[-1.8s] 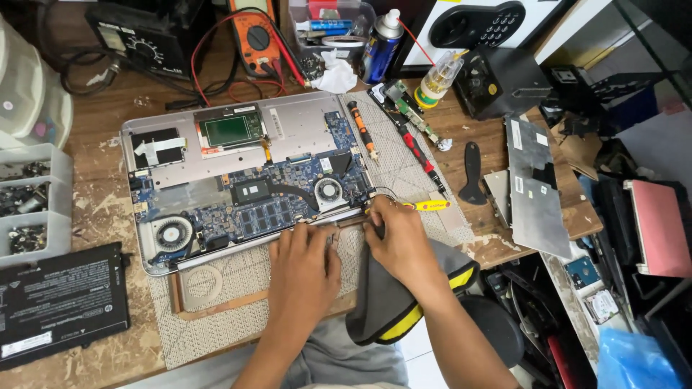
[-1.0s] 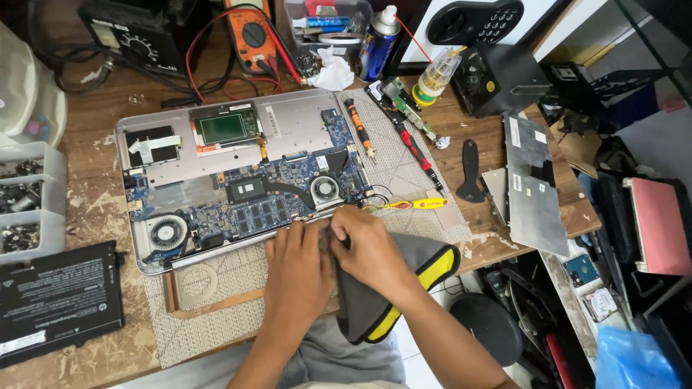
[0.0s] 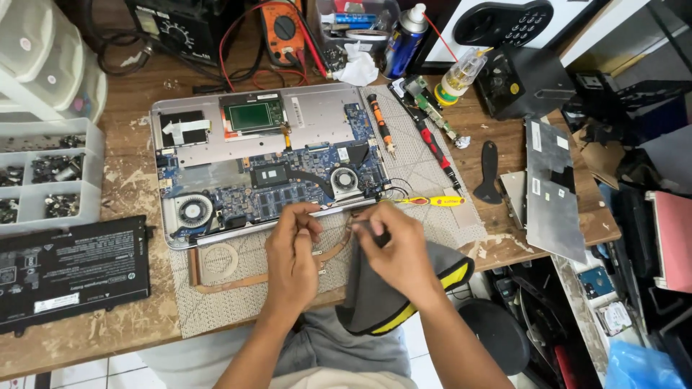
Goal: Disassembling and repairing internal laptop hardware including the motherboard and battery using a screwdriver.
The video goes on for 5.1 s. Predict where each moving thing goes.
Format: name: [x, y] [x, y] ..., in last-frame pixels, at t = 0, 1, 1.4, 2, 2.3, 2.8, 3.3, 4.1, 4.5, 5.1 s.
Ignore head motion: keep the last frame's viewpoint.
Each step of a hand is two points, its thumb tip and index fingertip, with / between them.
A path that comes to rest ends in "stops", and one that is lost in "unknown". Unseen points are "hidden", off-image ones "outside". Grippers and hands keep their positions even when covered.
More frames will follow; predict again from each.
gray and yellow cleaning cloth: [394, 287] [392, 287] [397, 289] [400, 286] [402, 286] [409, 288] [409, 284] [419, 286] stops
left hand: [301, 235]/[319, 213] [314, 240]/[329, 216] [316, 241]/[330, 219] [341, 245]/[351, 222] [341, 246]/[351, 222] [342, 243]/[351, 221] [345, 242]/[351, 222] [342, 241]/[350, 223] stops
right hand: [354, 230]/[377, 241] [353, 223]/[369, 229] [364, 235]/[374, 234] [370, 221]/[385, 223] [379, 224]/[396, 222] [381, 232]/[396, 233] [376, 223]/[392, 229] [382, 248]/[391, 251] [383, 223]/[398, 231] [373, 246]/[391, 253]

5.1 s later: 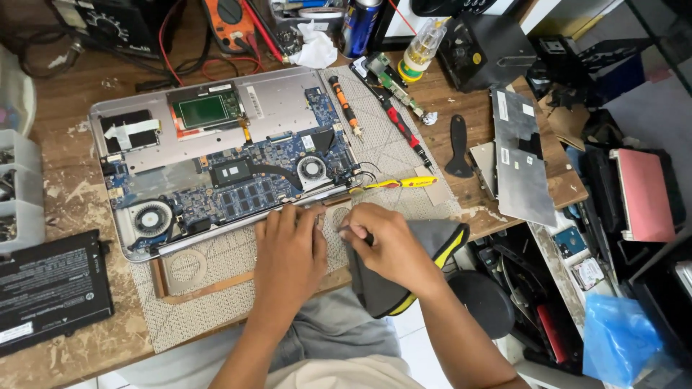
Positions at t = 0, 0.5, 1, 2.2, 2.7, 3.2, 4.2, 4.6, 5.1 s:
gray and yellow cleaning cloth: [397, 268] [394, 271] [380, 270] [253, 303] [270, 298] [263, 301] [253, 303] [260, 300] [253, 303]
copper heat pipe heatsink: [261, 273] [269, 271] [267, 277] [227, 283] [224, 292] [236, 284] [243, 277] stops
left hand: [313, 232]/[323, 214] [319, 235]/[324, 220] [290, 233]/[295, 229] [148, 317]/[131, 265] [145, 322]/[128, 266] [157, 315]/[147, 261] [166, 308]/[157, 260] [165, 307]/[153, 257] [170, 304]/[158, 255]
right hand: [348, 234]/[365, 240] [349, 237]/[359, 241] [332, 236]/[342, 230] [190, 275]/[179, 271] [210, 293]/[181, 300] [201, 293]/[190, 296] [190, 275]/[186, 277] [197, 263]/[199, 264] [194, 266]/[193, 267]

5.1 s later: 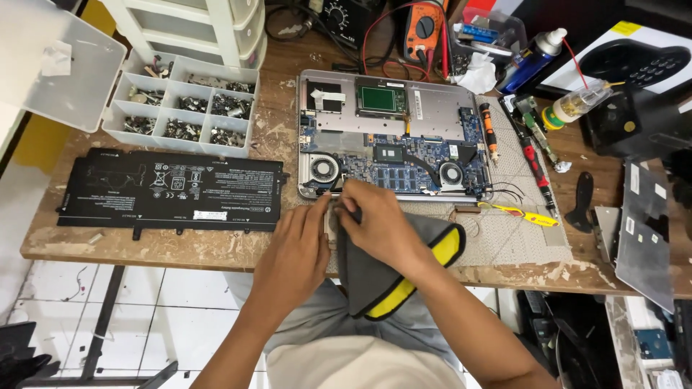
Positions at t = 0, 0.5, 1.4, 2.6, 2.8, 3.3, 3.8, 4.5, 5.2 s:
gray and yellow cleaning cloth: [386, 261] [402, 266] [415, 272] [386, 262] [385, 262] [394, 264] [394, 265] [433, 275] [426, 271]
left hand: [322, 237]/[330, 195] [322, 237]/[330, 193] [321, 237]/[331, 195] [313, 241]/[326, 194] [315, 242]/[324, 194] [311, 243]/[327, 195] [306, 241]/[328, 197] [323, 234]/[336, 219] [331, 238]/[337, 220]
right hand: [344, 215]/[353, 214] [359, 220]/[365, 223] [364, 235]/[380, 235] [336, 213]/[339, 209] [337, 217]/[333, 212] [346, 241]/[325, 235] [339, 247]/[335, 251] [384, 247]/[382, 250] [364, 249]/[364, 251]

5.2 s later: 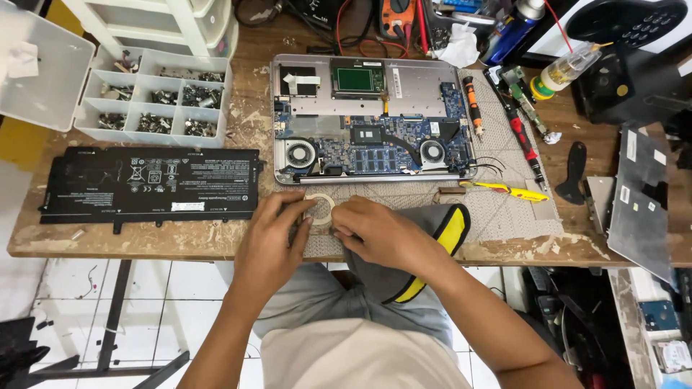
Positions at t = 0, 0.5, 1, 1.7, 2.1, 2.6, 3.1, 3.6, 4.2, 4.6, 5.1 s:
gray and yellow cleaning cloth: [405, 253] [392, 250] [378, 248] [384, 258] [367, 257] [365, 256] [366, 253] [377, 253] [373, 251] [382, 254] [390, 262]
left hand: [308, 224]/[314, 207] [298, 220]/[312, 201] [291, 220]/[309, 201] [294, 217]/[309, 200] [291, 221]/[297, 183] [290, 221]/[295, 184] [290, 221]/[297, 184] [298, 219]/[303, 188] [302, 220]/[307, 197] stops
right hand: [344, 235]/[342, 235] [327, 235]/[327, 236] [304, 234]/[279, 221] [334, 219]/[343, 215] [310, 222]/[315, 216] [312, 217]/[307, 211] [325, 205]/[321, 199] [332, 206]/[333, 205] [327, 205]/[332, 205] [342, 202]/[349, 204] [336, 225]/[346, 225]

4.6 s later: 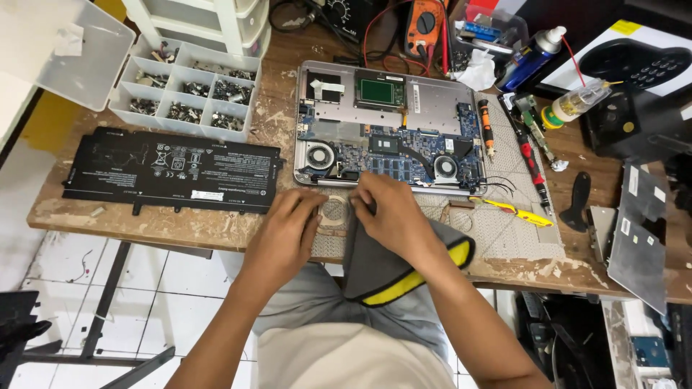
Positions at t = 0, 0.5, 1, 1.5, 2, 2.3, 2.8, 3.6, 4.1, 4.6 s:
gray and yellow cleaning cloth: [394, 258] [401, 266] [390, 272] [371, 260] [380, 263] [378, 261] [375, 259] [383, 266] [384, 270] [396, 275]
left hand: [318, 218]/[326, 200] [318, 218]/[326, 201] [318, 217]/[326, 199] [311, 229]/[321, 189] [310, 227]/[321, 187] [311, 226]/[320, 187] [311, 225]/[321, 187] [312, 225]/[324, 186] [312, 224]/[327, 189] [333, 230]/[328, 190]
right hand: [358, 204]/[366, 207] [351, 226]/[362, 226] [361, 218]/[365, 219] [331, 206]/[336, 207] [341, 218]/[338, 217] [332, 218]/[324, 217] [332, 212]/[333, 211] [337, 230]/[334, 233] [368, 228]/[372, 226] [359, 234]/[374, 238]

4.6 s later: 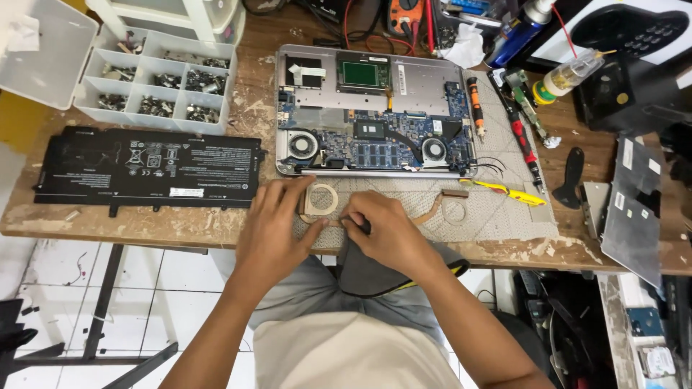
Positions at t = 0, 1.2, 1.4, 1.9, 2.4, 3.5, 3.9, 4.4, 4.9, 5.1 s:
gray and yellow cleaning cloth: [386, 264] [391, 265] [403, 266] [413, 267] [418, 266] [410, 264] [413, 269] [431, 268] [410, 266] [408, 265]
left hand: [320, 221]/[313, 180] [321, 227]/[333, 225] [321, 227]/[333, 228] [327, 227]/[343, 231] [348, 233]/[361, 230] [363, 233]/[362, 228] [366, 234]/[360, 229] [370, 233]/[359, 228] [372, 233]/[373, 220] [368, 235]/[373, 221]
right hand: [347, 224]/[362, 227] [365, 232]/[359, 228] [384, 231]/[392, 235] [406, 230]/[422, 233] [387, 229]/[402, 234] [389, 226]/[402, 236] [414, 225]/[430, 234] [430, 223]/[448, 233] [396, 218]/[411, 228] [387, 219]/[401, 230]

